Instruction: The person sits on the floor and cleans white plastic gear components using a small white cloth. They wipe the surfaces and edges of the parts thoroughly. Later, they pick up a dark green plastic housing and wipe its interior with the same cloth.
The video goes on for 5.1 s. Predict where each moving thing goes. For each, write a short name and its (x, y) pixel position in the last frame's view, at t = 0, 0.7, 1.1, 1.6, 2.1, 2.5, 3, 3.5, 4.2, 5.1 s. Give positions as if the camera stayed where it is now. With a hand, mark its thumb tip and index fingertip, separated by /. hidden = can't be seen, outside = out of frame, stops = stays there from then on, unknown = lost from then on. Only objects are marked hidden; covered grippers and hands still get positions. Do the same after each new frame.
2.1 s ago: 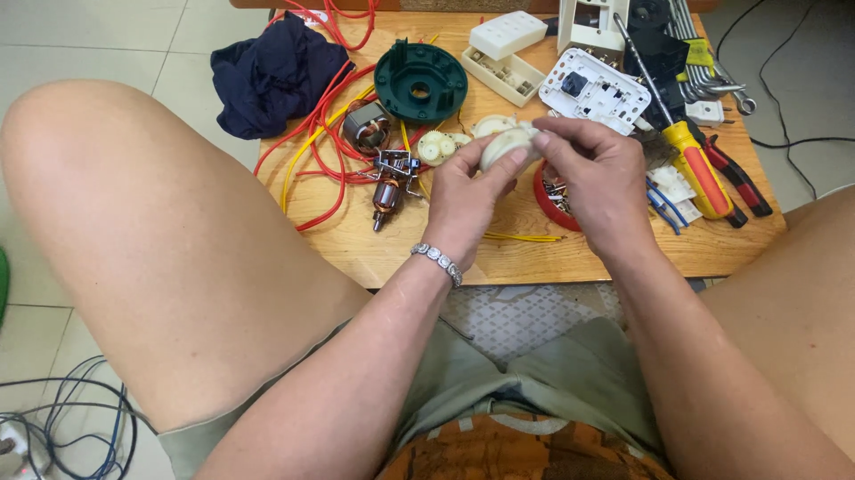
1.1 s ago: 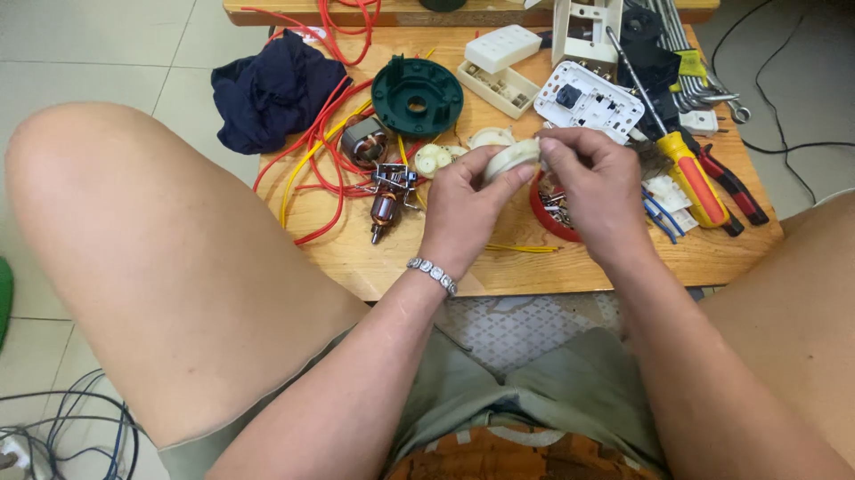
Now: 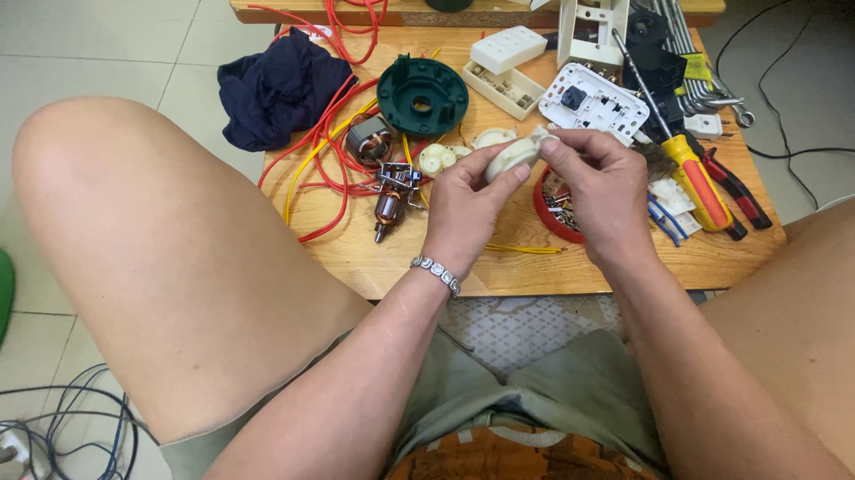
round white plastic gear housing: (512, 160) (512, 153) (511, 151) (518, 155) (493, 141) (512, 168) (509, 163) (514, 172) (502, 159) (507, 164)
small white cloth: (542, 137) (547, 131) (544, 140) (547, 134) (531, 143) (528, 150) (537, 143) (548, 133) (533, 150) (532, 150)
left hand: (527, 171)/(516, 145) (523, 162)/(509, 142) (520, 158)/(505, 130) (526, 165)/(512, 127) (497, 146)/(486, 120) (522, 183)/(508, 143) (514, 176)/(503, 138) (527, 167)/(511, 142) (522, 168)/(501, 134) (518, 165)/(504, 130)
right hand: (540, 149)/(544, 139) (565, 132)/(555, 128) (544, 147)/(545, 137) (546, 142)/(549, 133) (530, 150)/(531, 147) (527, 149)/(527, 143) (538, 152)/(542, 142) (552, 131)/(558, 124) (533, 165)/(539, 151) (529, 160)/(531, 135)

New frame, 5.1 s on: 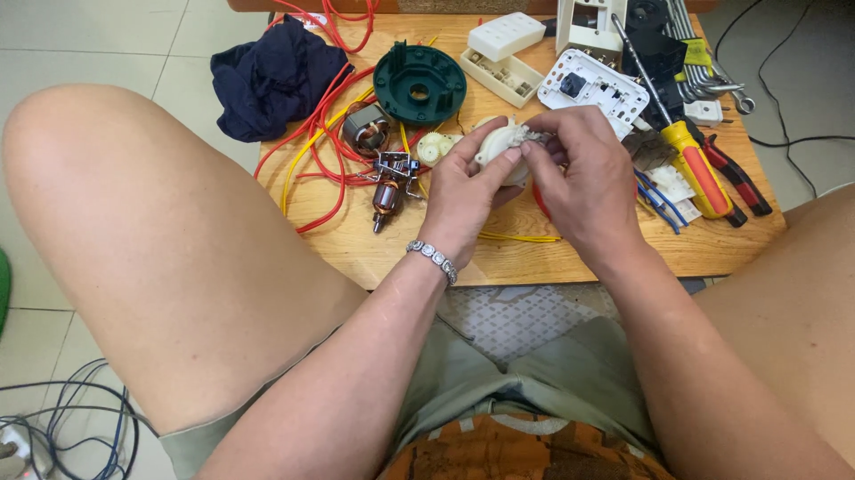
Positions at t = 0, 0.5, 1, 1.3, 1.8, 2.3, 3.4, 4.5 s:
round white plastic gear housing: (505, 152) (511, 155) (513, 160) (501, 139) (508, 157) (521, 163) (498, 147) (501, 151)
small white cloth: (530, 137) (539, 138) (537, 132) (544, 133) (532, 136) (539, 131) (534, 130) (555, 125)
left hand: (516, 153)/(502, 118) (526, 159)/(511, 118) (528, 163)/(513, 122) (499, 130)/(490, 111) (502, 138)/(504, 125) (509, 136)/(517, 130) (485, 127)/(494, 146) (489, 128)/(500, 144)
right hand: (527, 147)/(529, 121) (537, 143)/(544, 127) (540, 135)/(546, 128) (550, 131)/(550, 126) (541, 127)/(542, 125) (550, 120)/(545, 119) (547, 124)/(547, 116) (573, 110)/(562, 105)

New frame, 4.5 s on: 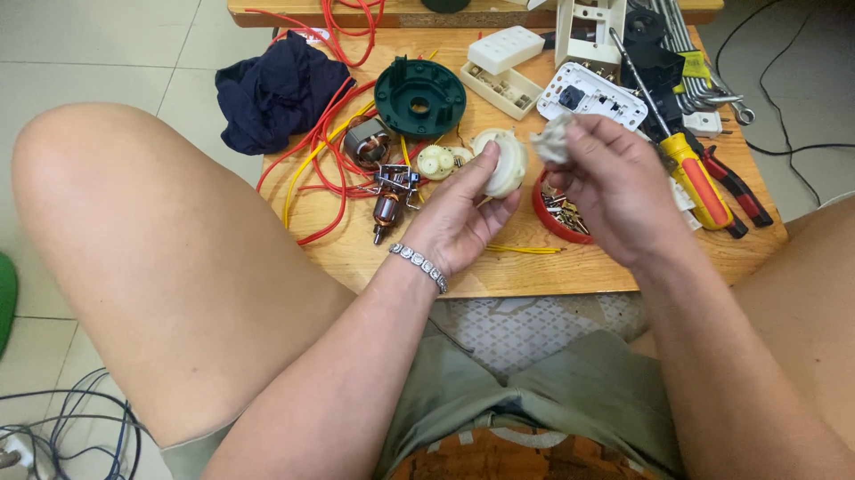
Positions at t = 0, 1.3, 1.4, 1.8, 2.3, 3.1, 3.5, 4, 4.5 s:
round white plastic gear housing: (501, 164) (500, 179) (517, 186) (525, 189) (511, 188) (503, 177) (492, 173) (514, 185) (488, 168)
small white cloth: (553, 140) (519, 162) (527, 155) (532, 145) (525, 159) (520, 173) (509, 181) (531, 166) (507, 171)
left hand: (489, 142)/(500, 157) (492, 150)/(500, 158) (511, 156)/(516, 161) (523, 162)/(522, 171) (502, 165)/(505, 171) (493, 149)/(496, 150) (492, 145)/(489, 138) (512, 156)/(509, 148) (475, 136)/(472, 140)
right hand: (570, 126)/(560, 120) (523, 166)/(529, 156) (531, 152)/(535, 143) (532, 146)/(543, 137) (525, 175)/(530, 151) (527, 183)/(524, 161) (513, 189)/(514, 176) (535, 172)/(533, 164) (511, 184)/(509, 162)

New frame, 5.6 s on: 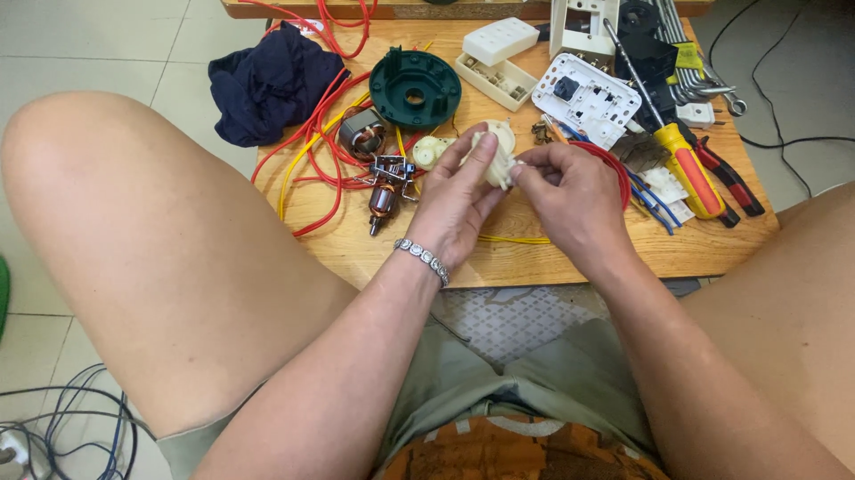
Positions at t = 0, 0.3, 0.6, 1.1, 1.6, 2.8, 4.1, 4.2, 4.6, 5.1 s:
round white plastic gear housing: (493, 160) (502, 169) (517, 180) (509, 174) (508, 176) (515, 166) (513, 165) (513, 164) (521, 160) (514, 169)
small white cloth: (514, 168) (515, 153) (525, 145) (518, 144) (526, 155) (533, 158) (530, 153) (531, 151) (541, 145) (540, 136)
left hand: (492, 131)/(485, 127) (503, 138)/(495, 137) (522, 153)/(508, 146) (511, 143)/(501, 142) (513, 149)/(504, 146) (529, 158)/(513, 129) (525, 158)/(508, 119) (523, 155)/(507, 117) (535, 161)/(513, 127) (503, 157)/(508, 154)
right hand: (520, 175)/(521, 167) (515, 159)/(515, 148) (531, 156)/(525, 134) (517, 165)/(515, 134) (521, 171)/(524, 144) (529, 167)/(535, 161) (529, 165)/(536, 160) (527, 162)/(534, 157) (537, 158)/(543, 155) (535, 146)/(539, 134)

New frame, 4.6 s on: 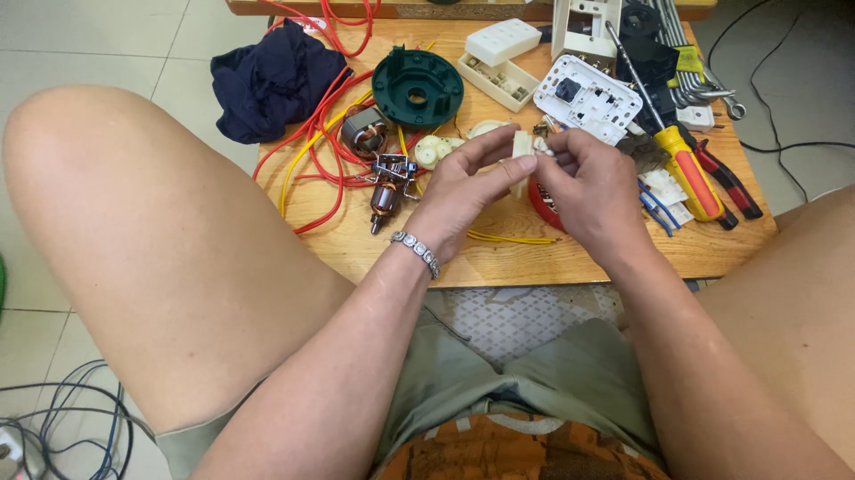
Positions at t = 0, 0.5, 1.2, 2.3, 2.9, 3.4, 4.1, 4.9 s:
round white plastic gear housing: (521, 161) (514, 170) (492, 151) (486, 151) (518, 175) (482, 150) (516, 189) (517, 168)
small white cloth: (541, 147) (540, 138) (512, 157) (503, 166) (539, 139) (500, 166) (515, 153) (536, 134)
left hand: (535, 162)/(513, 129) (503, 159)/(508, 155) (479, 143)/(480, 132) (456, 137)/(479, 143) (515, 157)/(513, 148) (461, 135)/(464, 134) (513, 164)/(508, 158) (509, 156)/(511, 149)
right hand: (537, 159)/(542, 157) (535, 147)/(539, 136) (505, 163)/(516, 163) (492, 171)/(500, 163) (536, 145)/(544, 142) (493, 169)/(496, 162) (521, 151)/(524, 141) (544, 132)/(536, 127)

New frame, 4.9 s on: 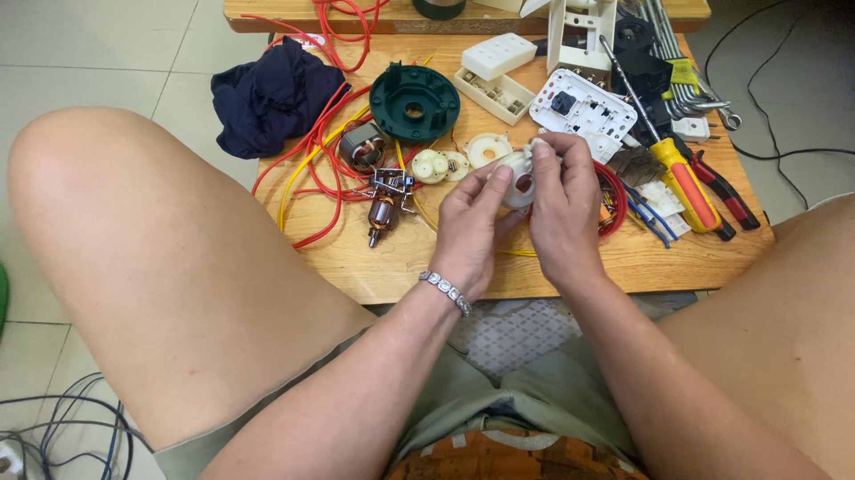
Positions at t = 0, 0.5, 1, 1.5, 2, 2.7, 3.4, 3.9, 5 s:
round white plastic gear housing: (517, 180) (522, 178) (527, 193) (528, 194) (521, 193) (497, 182) (503, 188) stops
small white cloth: (536, 147) (547, 141) (537, 151) (542, 158) (521, 160) (512, 172) (520, 176) (519, 175) (523, 170)
left hand: (509, 168)/(511, 160) (511, 168)/(513, 163) (527, 175)/(525, 174) (528, 177)/(530, 177) (524, 179)/(523, 179) (508, 191)/(502, 178) (501, 180)/(496, 174) (503, 179)/(494, 173) (511, 193)/(508, 179)
right hand: (543, 145)/(535, 140) (540, 141)/(540, 139) (537, 145)/(532, 146) (522, 153)/(522, 153) (517, 159)/(515, 155) (513, 179)/(507, 156) (532, 177)/(526, 161) (533, 173)/(527, 162) (527, 167)/(530, 161)

